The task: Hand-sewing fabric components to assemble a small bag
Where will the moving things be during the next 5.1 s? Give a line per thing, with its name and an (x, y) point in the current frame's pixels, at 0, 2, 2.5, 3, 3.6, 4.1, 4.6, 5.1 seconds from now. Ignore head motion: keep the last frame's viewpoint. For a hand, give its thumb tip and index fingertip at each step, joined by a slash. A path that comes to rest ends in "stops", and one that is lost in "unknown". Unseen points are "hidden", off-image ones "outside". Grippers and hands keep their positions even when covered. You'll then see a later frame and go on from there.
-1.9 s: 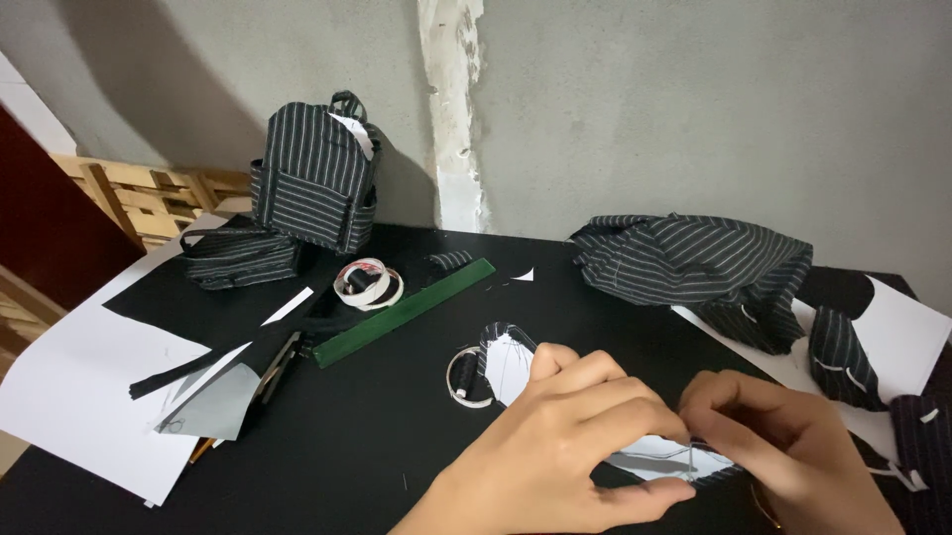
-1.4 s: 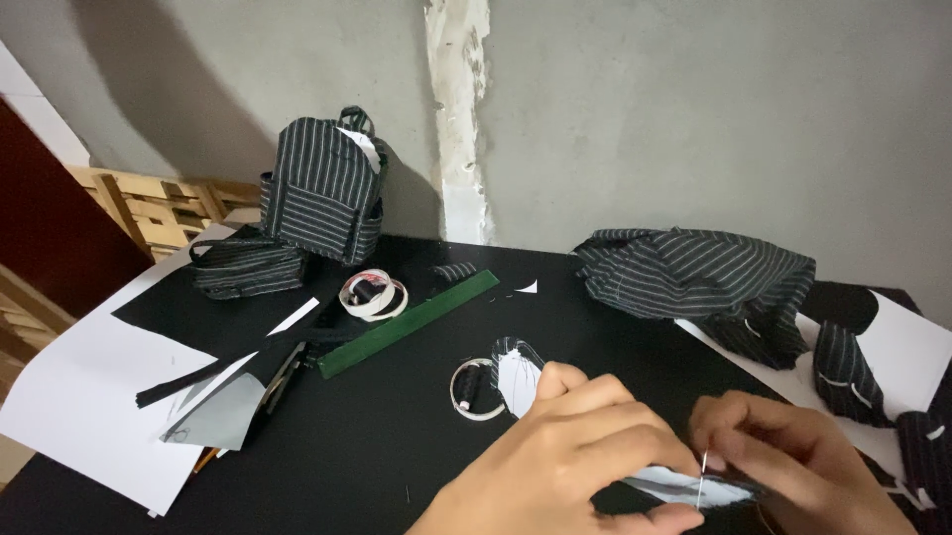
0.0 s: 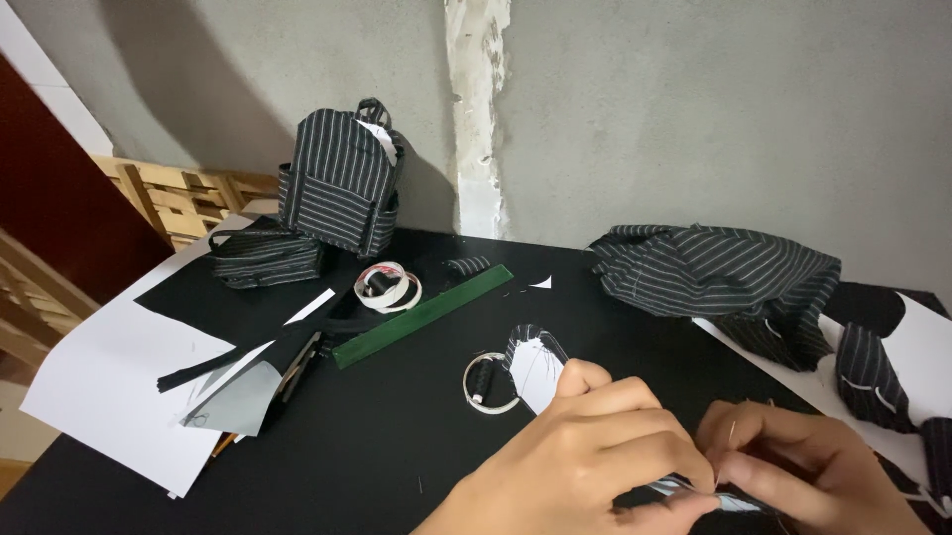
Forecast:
pinstriped fabric panel with white lining: (628, 449) (578, 436) (571, 440) (603, 447) (626, 461) (624, 465) (627, 484) (624, 495)
sewing needle with thread: (729, 440) hidden hidden hidden hidden hidden hidden (660, 435)
left hand: (715, 490)/(696, 489) (588, 391)/(586, 395) (582, 395)/(577, 398) (615, 399)/(613, 400) (639, 413)/(639, 416) (639, 416)/(637, 421) (647, 431)/(645, 435) (646, 442)/(655, 430)

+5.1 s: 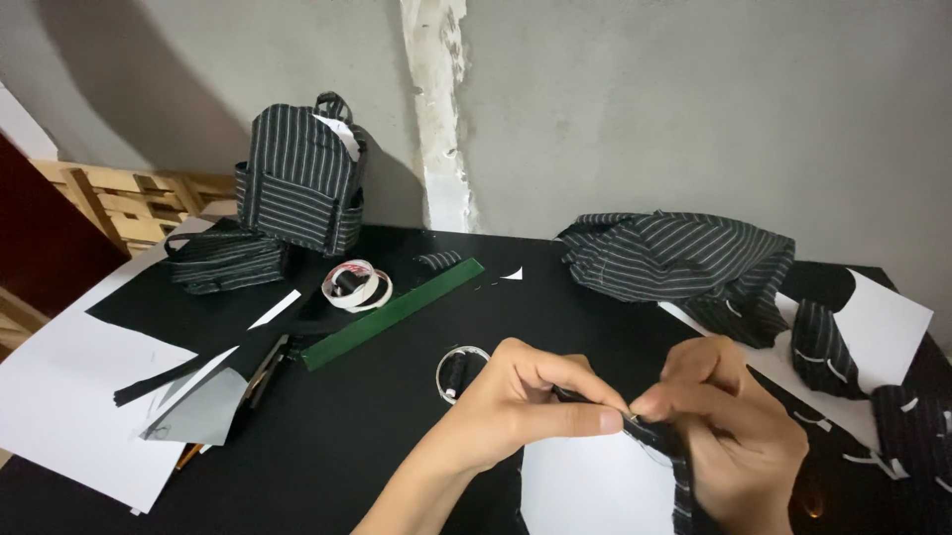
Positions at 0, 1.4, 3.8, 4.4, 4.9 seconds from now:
pinstriped fabric panel with white lining: (599, 476) (608, 462) (545, 361) (577, 410) (575, 394)
sewing needle with thread: (632, 415) (642, 394) hidden (612, 368) (613, 364)
left hand: (618, 422)/(627, 410) (630, 407)/(632, 400) (529, 312)/(528, 305) (602, 368)/(594, 364) (604, 366)/(598, 361)

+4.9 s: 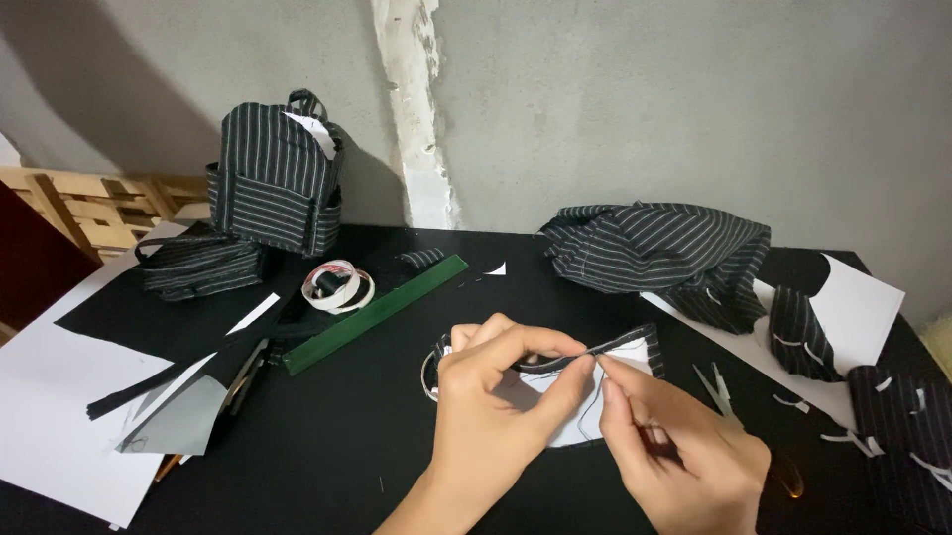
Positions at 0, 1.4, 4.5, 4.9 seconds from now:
pinstriped fabric panel with white lining: (559, 391) (521, 352) (547, 395) (567, 414)
sewing needle with thread: (597, 358) (601, 359) hidden (638, 450)
left hand: (588, 361)/(581, 357) (581, 341)/(575, 355) (571, 396)/(566, 403) (590, 420)/(613, 445)
right hand: (619, 377)/(607, 366) (623, 375)/(613, 385) (865, 354)/(870, 373) (697, 418)/(646, 426)

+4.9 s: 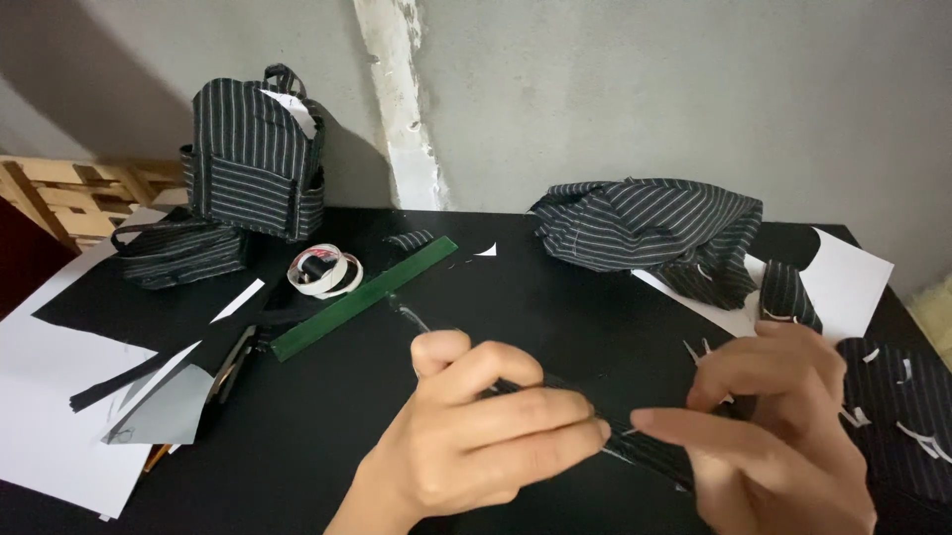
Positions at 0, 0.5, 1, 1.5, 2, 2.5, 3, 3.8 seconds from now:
pinstriped fabric panel with white lining: (553, 398) (549, 397) (550, 398) (578, 465) (572, 478) (580, 470) (596, 459) (600, 478)
sewing needle with thread: (628, 432) (612, 448) (612, 450) (614, 432) hidden hidden hidden (637, 400)
left hand: (578, 405)/(601, 429) (575, 424)/(593, 436) (554, 427)/(598, 435) (600, 433)/(598, 443) (589, 409)/(595, 409) (588, 399)/(594, 397) (594, 384)/(597, 384) (616, 414)/(615, 408)
right hand: (688, 399)/(636, 408) (676, 409)/(620, 430) (688, 410)/(621, 431) (677, 392)/(627, 417) (655, 371)/(606, 394) (633, 378)/(613, 388) (610, 391)/(608, 349) (632, 384)/(641, 396)

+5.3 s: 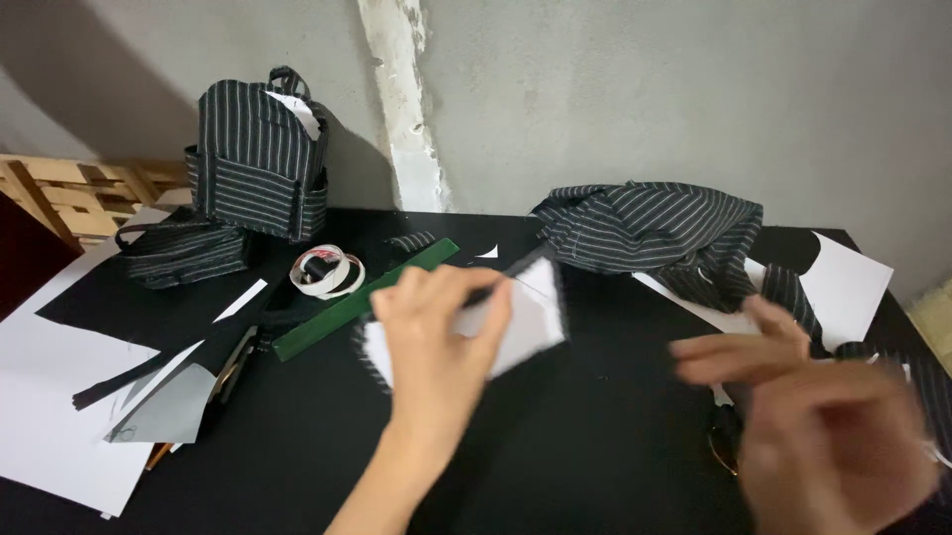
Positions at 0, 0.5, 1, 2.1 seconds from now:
pinstriped fabric panel with white lining: (473, 330) (321, 277) (535, 371) (543, 385)
left hand: (506, 289)/(502, 288) (349, 228)/(350, 244) (523, 328)/(523, 316) (569, 358)/(564, 349)

